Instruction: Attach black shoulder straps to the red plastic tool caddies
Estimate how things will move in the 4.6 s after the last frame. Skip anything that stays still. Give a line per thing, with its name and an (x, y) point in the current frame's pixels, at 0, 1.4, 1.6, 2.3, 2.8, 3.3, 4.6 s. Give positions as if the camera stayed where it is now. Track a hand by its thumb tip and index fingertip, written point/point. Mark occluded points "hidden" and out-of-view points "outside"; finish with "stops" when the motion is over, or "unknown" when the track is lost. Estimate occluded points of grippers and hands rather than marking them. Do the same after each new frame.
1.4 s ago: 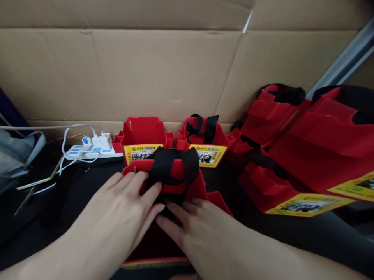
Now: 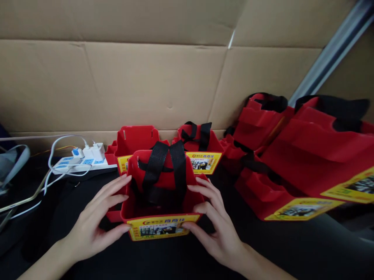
red plastic tool caddy with yellow label: (162, 196) (205, 123) (207, 122) stops
black shoulder strap: (162, 161) (206, 99) stops
left hand: (125, 216)/(129, 197) (126, 221)/(142, 216) (125, 222)/(142, 217) (132, 223)/(146, 211) (142, 228)/(151, 198) (142, 227)/(152, 201) (137, 207)/(151, 191)
right hand: (186, 222)/(194, 217) (223, 127)/(226, 124) (224, 126)/(228, 123) (223, 131)/(229, 118) (163, 227)/(153, 206) (165, 223)/(154, 206) (165, 223)/(153, 207)

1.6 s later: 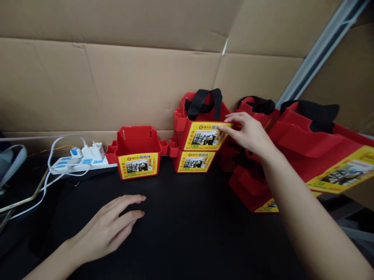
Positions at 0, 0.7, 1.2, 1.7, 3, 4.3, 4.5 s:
red plastic tool caddy with yellow label: (138, 152) (138, 152) (138, 152) (138, 152) (138, 152) (159, 196) (158, 197)
left hand: (128, 218)/(143, 213) (134, 219)/(147, 207) (143, 224)/(151, 195) (144, 222)/(152, 198) (138, 204)/(151, 189) (90, 178)/(97, 173) (103, 174)/(106, 173)
right hand: (219, 126)/(223, 123) (218, 132)/(223, 119) (163, 222)/(154, 203) (165, 218)/(154, 202) (165, 218)/(153, 204) (208, 180)/(197, 166) (199, 185)/(192, 163)

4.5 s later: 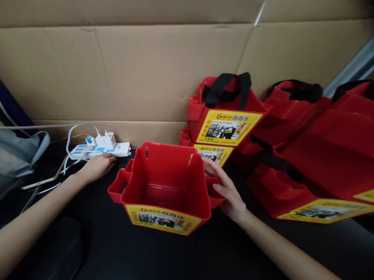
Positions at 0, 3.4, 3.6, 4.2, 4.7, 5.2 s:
red plastic tool caddy with yellow label: (166, 189) (164, 198) stops
black shoulder strap: hidden (117, 115) (117, 116) (118, 121) (151, 137) (175, 137)
left hand: (115, 162)/(118, 162) (106, 94)/(107, 104) unknown

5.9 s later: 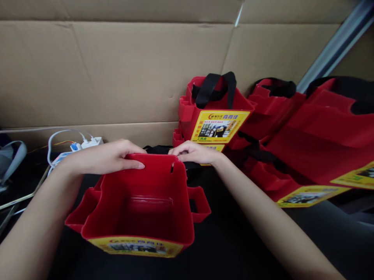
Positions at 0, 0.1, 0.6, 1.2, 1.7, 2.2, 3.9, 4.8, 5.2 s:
red plastic tool caddy with yellow label: (142, 204) (142, 204) (142, 204) (142, 203) (142, 205) (150, 203) (157, 202) (159, 198) (164, 201)
black shoulder strap: (161, 150) (161, 151) (160, 150) (159, 150) (159, 150) (164, 151) (125, 176) (152, 201) (162, 209)
left hand: (146, 166)/(154, 169) (146, 166)/(155, 168) (144, 166)/(153, 168) (146, 166)/(148, 171) (147, 166)/(154, 169) (153, 163)/(155, 170) (135, 155)/(118, 171) unknown
right hand: (174, 160)/(172, 164) (173, 161)/(170, 164) (172, 162)/(171, 160) (168, 159)/(171, 162) (172, 160)/(164, 161) (179, 162)/(181, 160) (178, 165)/(176, 168) (175, 166)/(171, 169) (173, 169)/(170, 172)

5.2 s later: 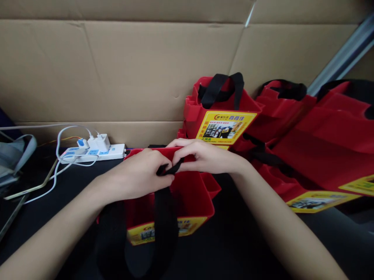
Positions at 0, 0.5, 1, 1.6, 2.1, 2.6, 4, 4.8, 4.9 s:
red plastic tool caddy with yellow label: (167, 198) (162, 202) (162, 206) (156, 204) (153, 203) (163, 196) (156, 207) stops
black shoulder strap: (165, 206) (167, 190) (169, 172) (160, 205) (153, 205) hidden (169, 222) (172, 221) (173, 221)
right hand: (178, 168)/(174, 170) (178, 169)/(172, 172) (194, 171)/(167, 161) (162, 159)/(149, 143) (152, 160)/(147, 156) (166, 161)/(163, 153) (155, 154)/(149, 152) (168, 151)/(160, 139) (159, 153)/(150, 145)

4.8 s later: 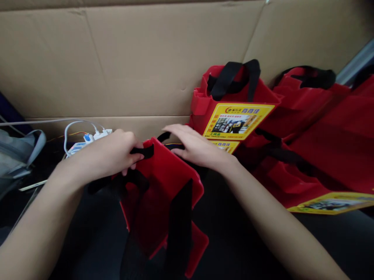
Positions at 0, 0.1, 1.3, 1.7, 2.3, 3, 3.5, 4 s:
red plastic tool caddy with yellow label: (161, 202) (161, 202) (159, 199) (161, 199) (161, 197) (162, 197) (163, 195) (163, 194)
black shoulder strap: (179, 218) (179, 218) (164, 223) (171, 219) (162, 177) (167, 176) stops
left hand: (141, 156)/(135, 165) (145, 154)/(141, 163) (146, 152)/(143, 157) (143, 152)/(139, 158) (145, 156)/(142, 160) (151, 155)/(155, 145) (154, 152)/(158, 145) (151, 149)/(152, 154)
right hand: (174, 146)/(166, 134) (165, 148)/(155, 140) (167, 144)/(163, 138) (169, 144)/(166, 141) (172, 143)/(171, 146) (172, 146)/(166, 148) (168, 151)/(157, 137) (170, 144)/(157, 140)

